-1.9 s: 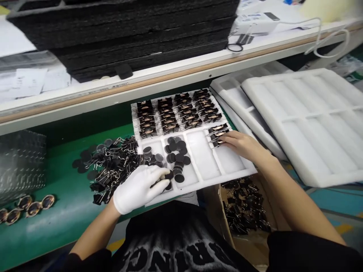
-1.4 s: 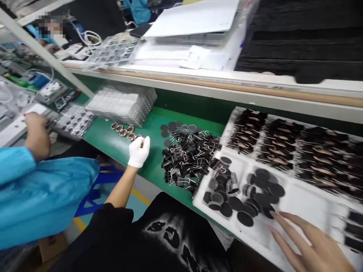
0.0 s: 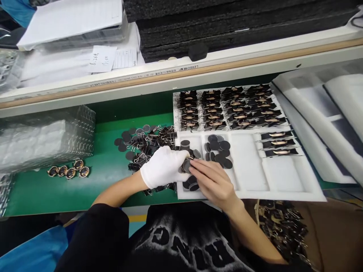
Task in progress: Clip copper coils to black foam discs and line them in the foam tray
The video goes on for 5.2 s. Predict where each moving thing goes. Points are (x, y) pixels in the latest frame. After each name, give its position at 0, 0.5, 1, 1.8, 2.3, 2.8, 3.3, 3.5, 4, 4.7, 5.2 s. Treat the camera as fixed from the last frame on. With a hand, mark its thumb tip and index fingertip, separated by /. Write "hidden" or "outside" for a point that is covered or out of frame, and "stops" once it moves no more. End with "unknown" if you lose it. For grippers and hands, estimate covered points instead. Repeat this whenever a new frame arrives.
copper coil ring: (186, 164) (186, 165) (207, 164) (202, 175) (207, 154) (206, 150) (215, 155) (213, 158) (190, 160) (200, 209) (197, 198)
black foam disc: (187, 165) (189, 167) (203, 166) (200, 177) (204, 156) (201, 153) (214, 158) (212, 159) (186, 162) (191, 184) (188, 179)
black binder clip: hidden hidden (178, 135) (190, 166) (189, 164) (193, 162) (212, 168) (211, 169) (195, 167) (201, 192) (198, 187)
black binder clip: hidden hidden hidden hidden hidden hidden hidden hidden (181, 148) (179, 182) (187, 181)
left hand: (189, 170)/(186, 161) (184, 159)/(173, 151) (176, 137)/(163, 143) (193, 184)/(168, 174) (186, 176)/(167, 173) (192, 172)/(173, 174) (167, 138)/(155, 139) (166, 135)/(159, 139) (174, 138)/(176, 140) (144, 118)/(179, 142) (168, 130)/(189, 149)
right hand: (200, 178)/(190, 172) (190, 167)/(188, 161) (203, 165)/(200, 159) (198, 177)/(192, 173) (205, 156)/(203, 150) (201, 153)/(200, 148) (216, 153)/(211, 153) (214, 157)/(209, 157) (181, 161)/(180, 152) (188, 183)/(189, 176) (187, 179)/(185, 169)

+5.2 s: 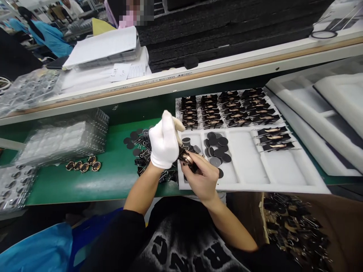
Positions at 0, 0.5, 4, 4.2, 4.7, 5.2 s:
copper coil ring: (187, 158) (250, 161) hidden (282, 155) stops
black foam disc: (185, 160) (249, 162) hidden hidden hidden hidden
black binder clip: (193, 166) (250, 170) hidden hidden hidden hidden
black binder clip: (181, 153) (244, 153) hidden (268, 156) stops
copper coil ring: (96, 166) (96, 166) (135, 158) (172, 161) (179, 161) (184, 161)
black foam disc: hidden hidden (196, 167) (184, 166) (185, 164) (187, 163)
left hand: (166, 109)/(184, 131) (200, 146)/(208, 142) (142, 163)/(119, 144) (178, 167)/(172, 140) (192, 172)/(187, 160) (163, 140)/(156, 147)
right hand: (185, 162)/(182, 151) (249, 158)/(258, 140) (201, 168)/(199, 165) (185, 163)/(185, 161) (184, 165)/(183, 160) (188, 162)/(188, 159)

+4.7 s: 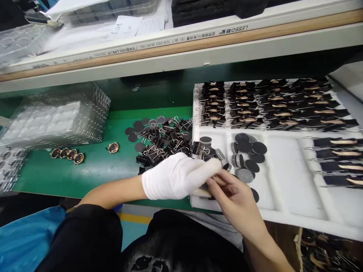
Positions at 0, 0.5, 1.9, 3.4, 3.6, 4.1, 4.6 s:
copper coil ring: (200, 174) (207, 174) (204, 172) (231, 185) (231, 185) (219, 176) (210, 180)
black foam disc: (208, 178) (209, 175) (204, 175) (233, 188) (232, 189) (219, 181) (210, 184)
black binder clip: hidden hidden (190, 156) (249, 180) (252, 186) (240, 182) (219, 190)
black binder clip: hidden hidden hidden hidden hidden (202, 143) (220, 167)
left hand: (220, 195)/(213, 172) (174, 135)/(163, 144) (191, 90)/(195, 126) (182, 107)/(174, 122) (186, 131)/(182, 131) (202, 132)/(192, 138) (227, 123)/(222, 151)
right hand: (205, 178)/(202, 168) (212, 174)/(212, 169) (204, 176)/(206, 169) (233, 185)/(231, 173) (232, 188)/(230, 177) (216, 181)/(219, 167) (199, 183)/(217, 179)

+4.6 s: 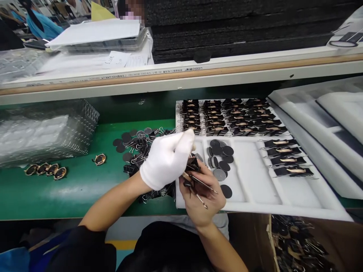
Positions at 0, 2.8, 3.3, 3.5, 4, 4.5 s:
copper coil ring: (188, 177) hidden hidden hidden (305, 185) (305, 185)
black binder clip: (192, 163) hidden hidden hidden (289, 185) (289, 185)
copper coil ring: (100, 159) (100, 159) (100, 159) (99, 163) (155, 159) (185, 178)
black foam disc: hidden hidden hidden hidden (205, 162) (188, 176)
left hand: (191, 130)/(194, 152) (130, 135)/(131, 139) (91, 162)/(91, 156) (103, 168)/(100, 156) (155, 165)/(153, 146) (192, 185)/(190, 166)
right hand: (179, 181)/(191, 174) (277, 187)/(271, 174) unknown

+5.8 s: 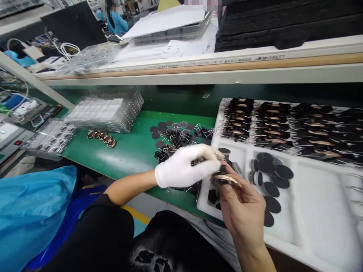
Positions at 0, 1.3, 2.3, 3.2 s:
copper coil ring: (226, 180) (226, 162) (246, 180) (252, 190)
black foam disc: (225, 183) (223, 164) (247, 183) (248, 194)
black binder clip: (218, 166) (214, 155) (233, 188) (253, 202)
black binder clip: hidden hidden (245, 154) (265, 179)
left hand: (222, 165)/(219, 163) (210, 116)/(211, 147) (243, 147)/(229, 151) (282, 152)/(261, 166)
right hand: (219, 182)/(222, 174) (216, 163)/(221, 159) (247, 181)/(239, 173) (233, 183)/(240, 181)

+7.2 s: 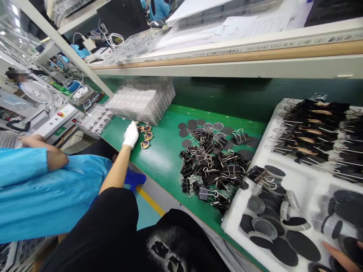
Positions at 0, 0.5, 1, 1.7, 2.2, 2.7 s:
copper coil ring: (145, 144) (157, 152) (212, 184) (265, 213) (270, 197) (288, 189)
black foam disc: hidden hidden (338, 258) (265, 215) (270, 202) (271, 197)
copper coil ring: (141, 129) (158, 134) stops
left hand: (135, 123)/(139, 124) (158, 152)/(152, 142) (185, 174)/(183, 160) (274, 236)/(256, 197) (224, 137)/(210, 132) (272, 169)/(250, 165)

